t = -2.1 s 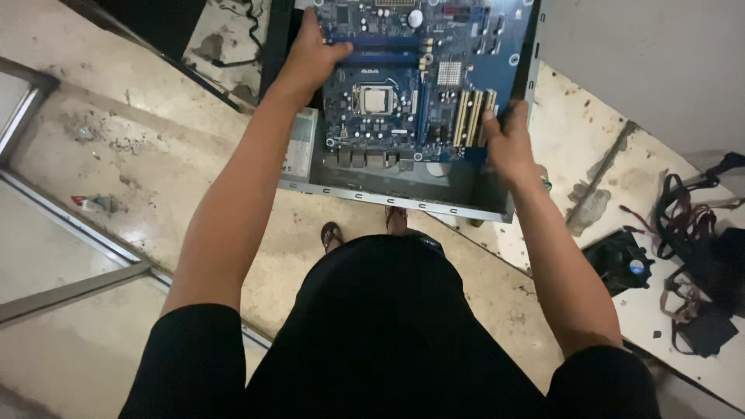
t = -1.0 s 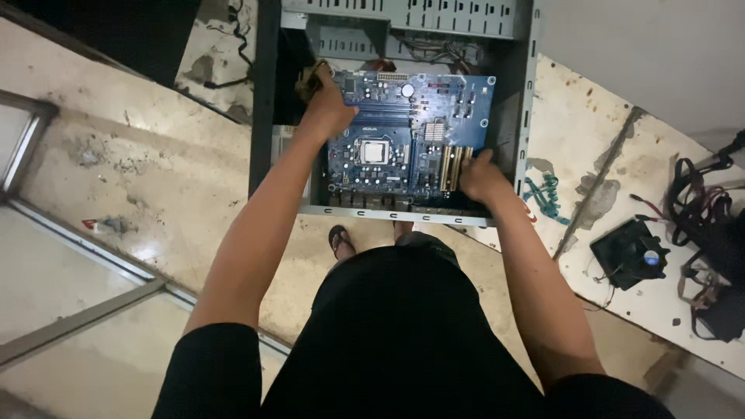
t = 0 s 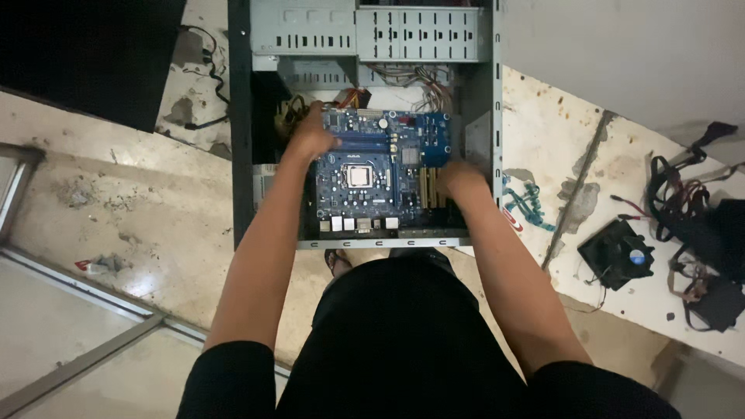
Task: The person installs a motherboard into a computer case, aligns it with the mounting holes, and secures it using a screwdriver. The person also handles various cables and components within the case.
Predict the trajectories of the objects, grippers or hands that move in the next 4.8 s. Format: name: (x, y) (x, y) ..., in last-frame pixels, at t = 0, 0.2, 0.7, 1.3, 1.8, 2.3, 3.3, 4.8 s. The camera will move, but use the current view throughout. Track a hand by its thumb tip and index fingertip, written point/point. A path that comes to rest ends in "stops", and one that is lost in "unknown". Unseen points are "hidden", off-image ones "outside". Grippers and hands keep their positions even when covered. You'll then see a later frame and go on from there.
yellow, orange and black power cable bundle: (297, 111) (297, 111) (297, 111) (297, 111) (299, 91) (305, 102) stops
pale multicolored wire bundle: (419, 79) (419, 79) (419, 79) (419, 79) (419, 79) (419, 76) (432, 74) (400, 95)
left hand: (340, 143)/(324, 108) (339, 140)/(323, 105) (330, 121)/(331, 99) (336, 124)/(327, 103) (318, 103)/(322, 94) (334, 120)/(338, 109) (354, 138)/(356, 107) (345, 111)/(343, 105)
right hand: (441, 185)/(450, 188) (391, 155)/(407, 126) (355, 171)/(355, 132) (378, 223)/(361, 211) (374, 212)/(372, 212) (425, 112)/(447, 94) (431, 70)/(447, 69) (370, 132)/(389, 95)

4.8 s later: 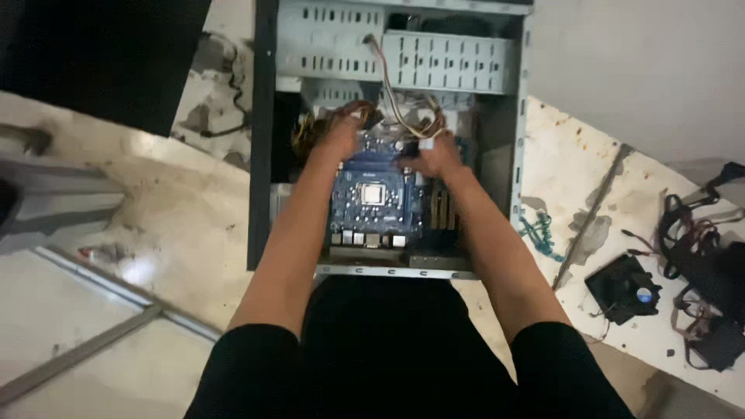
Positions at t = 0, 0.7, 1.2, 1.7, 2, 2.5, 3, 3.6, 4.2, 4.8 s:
blue motherboard: (399, 189) (399, 189) (400, 187) (399, 187) (399, 185) (398, 186) (399, 185) (400, 185) (407, 183) (411, 178)
left hand: (364, 135)/(362, 128) (347, 141)/(354, 148) (351, 143)/(355, 138) (353, 142)/(358, 133) (366, 175)/(368, 126) (361, 169)/(364, 150) (355, 181)/(355, 180) (352, 192)/(351, 194) (359, 192)/(360, 176) (361, 188)/(367, 178)
right hand: (388, 161)/(409, 123) (398, 146)/(413, 123) (399, 147)/(415, 119) (390, 176)/(407, 124) (390, 189)/(406, 135) (431, 174)/(435, 164) (421, 173)/(415, 162) (403, 172)/(413, 167) (406, 171)/(414, 166) (413, 161)/(419, 155)

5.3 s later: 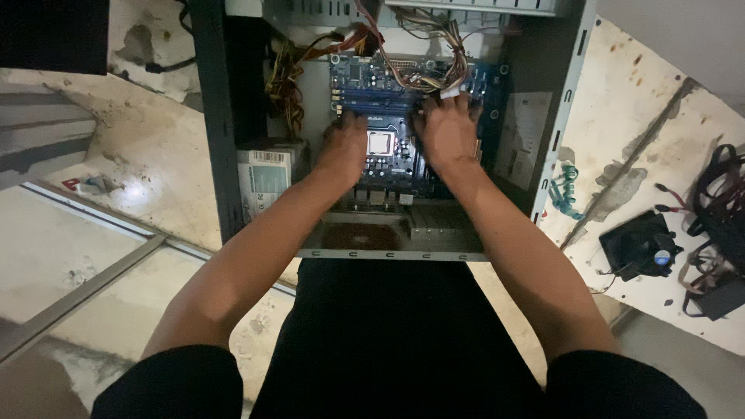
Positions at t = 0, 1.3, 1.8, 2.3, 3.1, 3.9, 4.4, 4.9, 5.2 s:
blue motherboard: (416, 133) (416, 123) (414, 126) (409, 132) (409, 139) (409, 136) (409, 141) (415, 153) (415, 153)
left hand: (364, 145)/(361, 124) (342, 150)/(355, 123) (338, 152)/(355, 124) (348, 143)/(350, 133) (356, 145)/(353, 134) (357, 142)/(355, 146) (358, 148)/(354, 151) (397, 177)/(387, 159) (431, 196)/(431, 173)
right hand: (418, 119)/(427, 105) (415, 113)/(431, 95) (411, 119)/(429, 105) (408, 118)/(425, 116) (424, 118)/(428, 123) (416, 114)/(421, 124) (415, 155)/(424, 152) (614, 316)/(621, 308) (577, 259)/(580, 248)

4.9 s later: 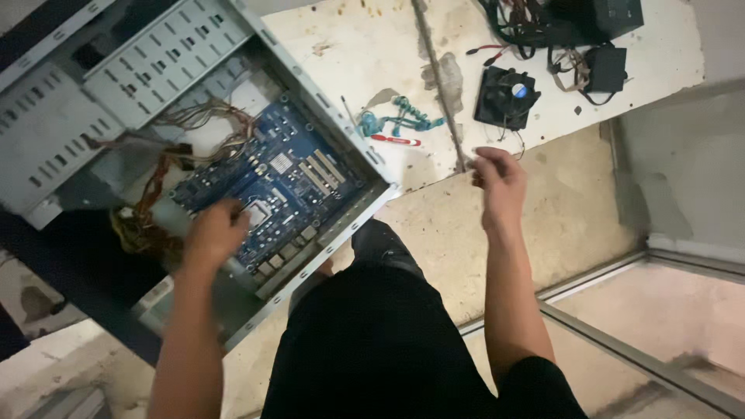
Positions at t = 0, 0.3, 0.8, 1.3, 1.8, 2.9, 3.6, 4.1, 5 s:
yellow-handled screwdriver: hidden (384, 148) (384, 148) (384, 148) (384, 148) (384, 148) (384, 148) (384, 148) (412, 154)
red and white toothbrush: (393, 140) (393, 140) (387, 133) (433, 111) (438, 75) (414, 84) stops
small screw: hidden hidden hidden hidden hidden hidden hidden (410, 199) (258, 253)
left hand: (247, 217)/(239, 212) (254, 208)/(246, 194) (325, 210)/(325, 202) (340, 204)/(339, 197) (339, 204)/(335, 195) (343, 205)/(337, 200) (391, 198)/(413, 199) (417, 210)/(412, 202) (260, 257)/(256, 254)
right hand: (478, 159)/(478, 150) (439, 148)/(435, 139) (412, 138)/(408, 130) (458, 99)/(450, 97) (462, 49)/(467, 52) (415, 165)/(409, 164) (428, 223)/(418, 222) (410, 198)/(411, 187) (386, 178)/(391, 163)

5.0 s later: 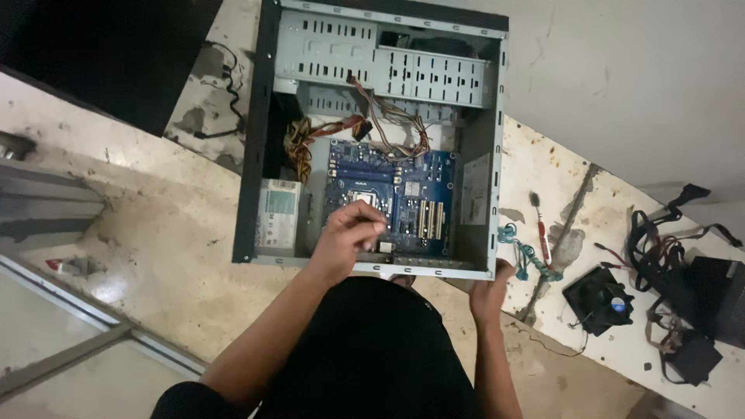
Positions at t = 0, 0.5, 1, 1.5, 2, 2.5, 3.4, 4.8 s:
yellow-handled screwdriver: (517, 269) (541, 285) (423, 252) (417, 249) (413, 251) (422, 250) (412, 248) (475, 243)
small screw: (383, 225) (359, 191) (353, 191) (347, 192) (344, 191) (350, 193) (351, 187) (435, 183)
left hand: (381, 228)/(381, 224) (356, 192)/(354, 194) (349, 194)/(351, 190) (342, 194)/(347, 188) (345, 195)/(347, 189) (348, 196)/(353, 188) (343, 185)/(352, 182) (412, 167)/(425, 160)
right hand: (484, 266)/(494, 261) (544, 329)/(554, 310) (440, 275)/(439, 260) (442, 270)/(435, 260) (439, 268)/(429, 258) (450, 261)/(438, 252) (432, 276)/(443, 258) (520, 270)/(519, 264)

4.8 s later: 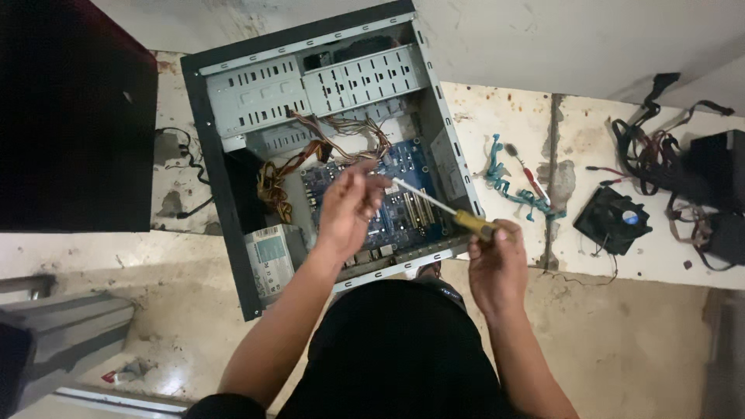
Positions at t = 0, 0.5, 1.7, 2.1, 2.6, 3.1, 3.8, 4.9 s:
yellow-handled screwdriver: (459, 216) (521, 161) (452, 90) (434, 94) (426, 98) (427, 100) (414, 107) (416, 115)
small screw: (392, 179) (433, 140) hidden hidden hidden hidden hidden hidden
left hand: (362, 175)/(373, 163) (409, 152)/(408, 153) (397, 155)/(396, 160) stops
right hand: (499, 229)/(499, 223) (570, 167)/(592, 162) (439, 93)/(453, 73) (423, 99)/(435, 79) (417, 104)/(427, 83) (419, 103)/(427, 85) (402, 113)/(410, 103) (413, 108)/(406, 78)

